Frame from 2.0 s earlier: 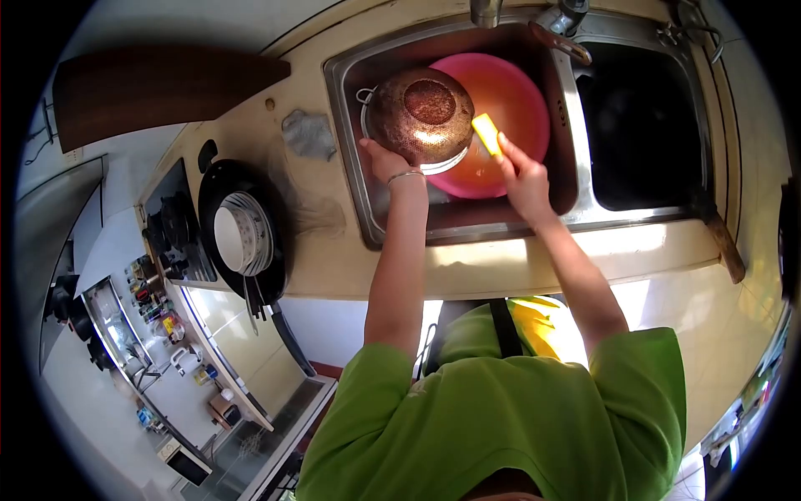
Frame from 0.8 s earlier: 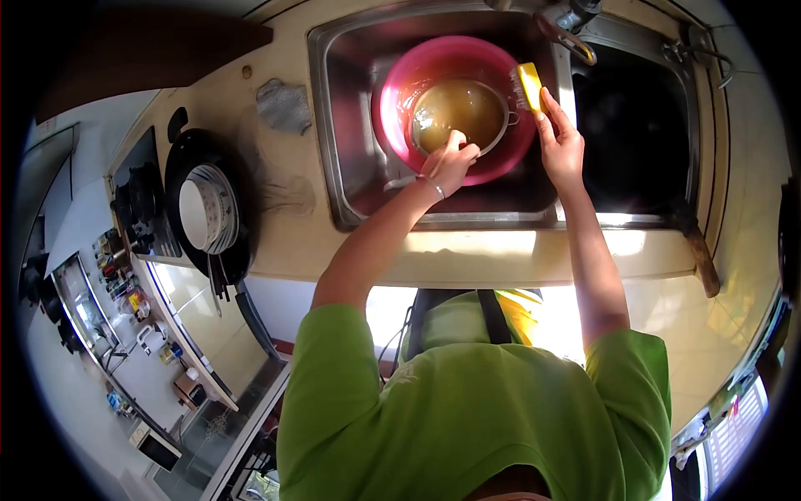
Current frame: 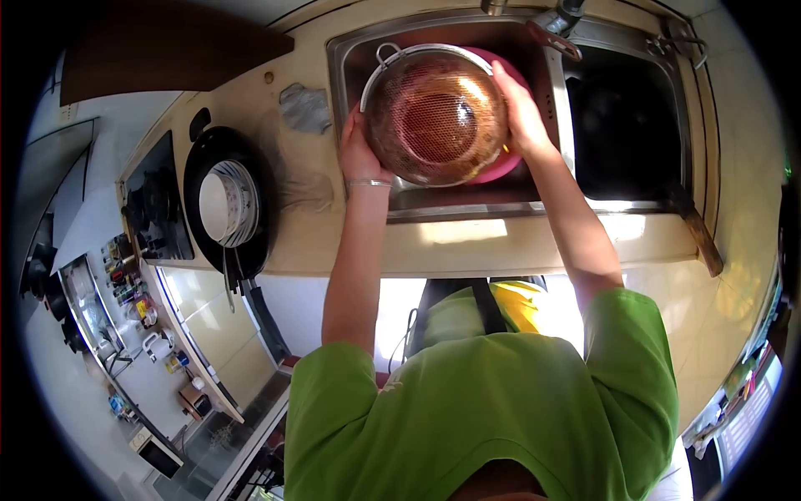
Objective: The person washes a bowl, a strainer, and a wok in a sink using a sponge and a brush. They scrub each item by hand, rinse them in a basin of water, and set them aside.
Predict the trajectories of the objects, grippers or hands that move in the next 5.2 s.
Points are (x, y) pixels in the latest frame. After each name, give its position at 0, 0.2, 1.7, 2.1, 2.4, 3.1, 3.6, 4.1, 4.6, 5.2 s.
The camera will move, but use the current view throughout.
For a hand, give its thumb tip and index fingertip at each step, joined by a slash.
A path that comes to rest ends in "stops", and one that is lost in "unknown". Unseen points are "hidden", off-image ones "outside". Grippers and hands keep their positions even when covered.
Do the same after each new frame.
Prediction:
metal mesh strainer: (434, 115) (459, 130) (198, 244) (178, 232) (185, 220) (194, 210) (197, 216) (189, 222) stops
black wok with wooden handle: (623, 129) (623, 129) (623, 129) (623, 129) (623, 129) (628, 133) (663, 147) (622, 224) (445, 173) (435, 138)
left hand: (361, 115)/(371, 101) (391, 127)/(399, 117) (205, 317)/(196, 304) (172, 264)/(152, 241) (183, 240)/(167, 214) (199, 244)/(183, 215) (204, 240)/(181, 224) (468, 216)/(493, 218) (318, 157)/(359, 144) (377, 115)/(406, 130)
right hand: (500, 70)/(474, 75) (504, 93)/(489, 96) (503, 108)/(512, 96) (659, 169)/(668, 147) (672, 199)/(679, 167) (697, 170)/(696, 150) (737, 196)/(733, 172) (701, 340)/(713, 314) (514, 282)/(535, 269) (414, 181)/(423, 192)

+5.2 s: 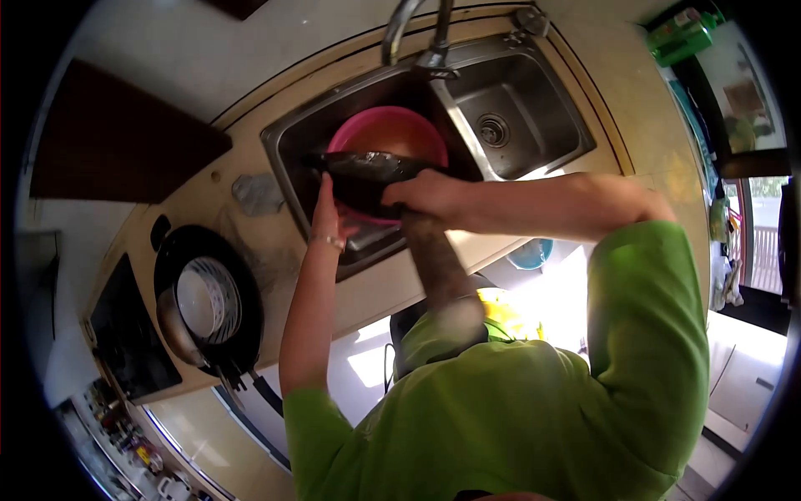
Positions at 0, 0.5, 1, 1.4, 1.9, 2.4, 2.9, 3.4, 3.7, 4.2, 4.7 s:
yellow scrub brush: hidden hidden hidden hidden hidden (391, 141) (390, 157) (378, 217) (400, 174) (353, 208) (410, 162)
left hand: (326, 172)/(350, 183) (357, 190)/(371, 201) (381, 217)/(395, 226) (380, 211)/(382, 218) (365, 209)/(364, 218) (370, 224)/(367, 229) (375, 227)/(373, 235) stops
right hand: (380, 196)/(388, 207) (351, 209)/(357, 228) (396, 203)/(405, 213) (392, 154)/(391, 142) (393, 182)/(384, 172) (401, 140)/(401, 140) (406, 165)/(391, 151) (393, 212)/(378, 208) (417, 173)/(408, 173) (363, 209)/(351, 207) (411, 156)/(416, 157)

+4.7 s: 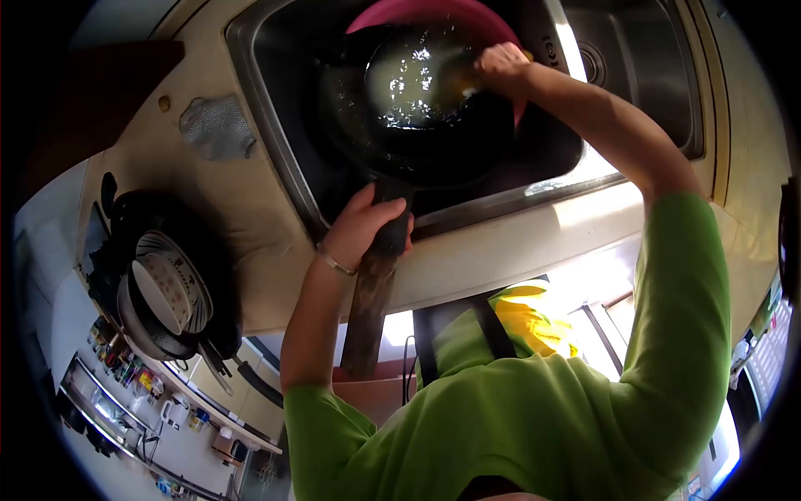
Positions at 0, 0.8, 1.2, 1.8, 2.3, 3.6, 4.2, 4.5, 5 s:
yellow scrub brush: (469, 78) (401, 156) (494, 129) (385, 75) (385, 52) (410, 169) (396, 58) (351, 118) (452, 87)
black wok with wooden handle: (419, 106) (414, 110) (413, 108) (405, 98) (405, 99) (409, 99) (403, 94) (410, 100) (409, 102)
right hand: (474, 70)/(480, 72) (426, 161)/(419, 161) (495, 133)/(498, 128) (402, 93)/(387, 64) (396, 72)/(383, 46) (440, 175)/(408, 154) (425, 80)/(404, 58) (370, 134)/(356, 104) (475, 99)/(460, 95)

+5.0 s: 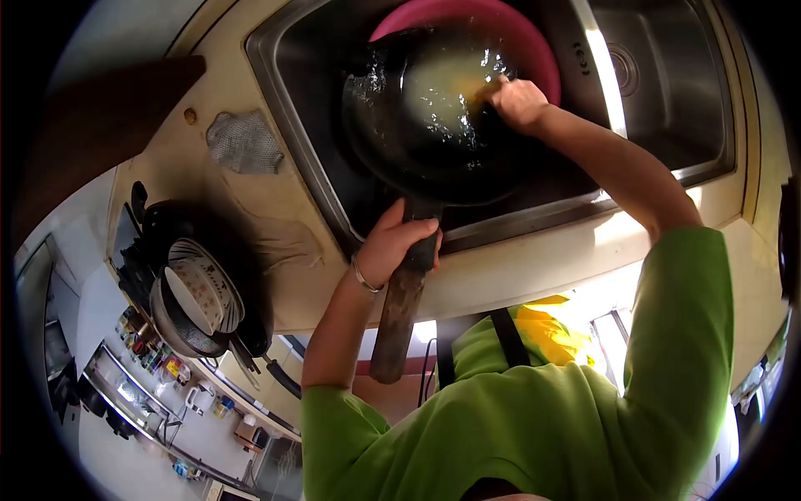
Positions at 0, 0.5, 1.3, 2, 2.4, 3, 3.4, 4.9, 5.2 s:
yellow scrub brush: (483, 94) (470, 130) (482, 127) (512, 136) (430, 51) (482, 43) (445, 171) (447, 184) (508, 129)
black wok with wooden handle: (438, 116) (438, 117) (442, 117) (451, 111) (439, 108) (442, 112) (441, 119) (445, 116) (455, 114)
right hand: (507, 106)/(492, 101) (499, 140)/(474, 130) (501, 140)/(477, 129) (520, 139)/(511, 131) (443, 42)/(424, 44) (494, 46)/(494, 33) (470, 179)/(458, 173) (473, 189)/(446, 176) (535, 132)/(519, 129)

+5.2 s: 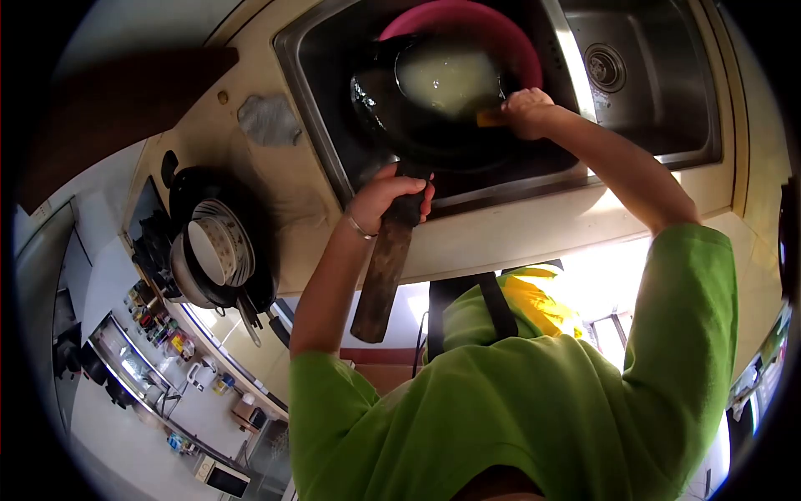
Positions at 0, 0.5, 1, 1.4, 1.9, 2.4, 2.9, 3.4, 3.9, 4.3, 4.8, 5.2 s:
yellow scrub brush: (492, 118) (474, 71) (455, 154) (481, 71) (515, 93) (491, 76) (474, 107) (464, 95) (493, 75) (489, 15) (474, 51) (467, 69)
black wok with wooden handle: (436, 100) (427, 108) (404, 85) (435, 93) (510, 81) (507, 66) (494, 60) (484, 51) (507, 91) (534, 132) (493, 132) (476, 108)
left hand: (421, 181)/(430, 179) (396, 184)/(401, 189) (369, 186)/(372, 192) (358, 195)/(381, 206) (408, 150)/(459, 152) (418, 131)/(428, 133) (416, 138)/(426, 148) (411, 125)/(418, 131) (421, 161)/(447, 165) (423, 266)/(469, 262) (374, 291)/(428, 282) (381, 230)/(413, 221)
right hand: (515, 120)/(502, 118) (477, 70)/(486, 67) (478, 153)/(458, 146) (482, 64)/(489, 67) (524, 99)/(518, 97) (514, 120)/(519, 69) (503, 137)/(504, 90) (490, 119)/(489, 77) (521, 105)/(522, 57) (512, 28)/(490, 12) (458, 82)/(443, 78) (475, 89)/(473, 84)

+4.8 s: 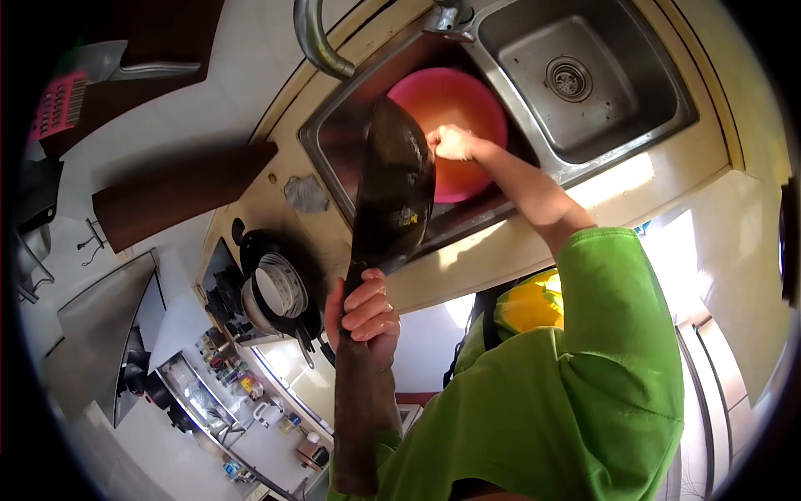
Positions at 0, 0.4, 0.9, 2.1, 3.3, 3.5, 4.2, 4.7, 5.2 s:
yellow scrub brush: (436, 114) (446, 126) (453, 145) (494, 110) (427, 120) (390, 170) (432, 90) (421, 88) (436, 89)
black wok with wooden handle: (394, 185) (388, 173) (372, 174) (397, 213) (390, 157) (398, 130) (427, 160) (422, 165) (426, 167)
left hand: (339, 280)/(366, 275) (345, 251)/(361, 244) (337, 239)/(348, 239) (380, 256)/(396, 263) (393, 201)/(386, 200) (407, 214)/(402, 209) (473, 227)/(468, 233) (481, 219)/(479, 226) (473, 217)/(478, 223)
right hand: (430, 142)/(419, 141) (455, 140)/(456, 136) (456, 150)/(467, 151) (500, 123)/(501, 106) (457, 143)/(437, 110) (436, 184)/(401, 166) (459, 104)/(442, 93) (444, 101)/(430, 91) (461, 104)/(445, 91)

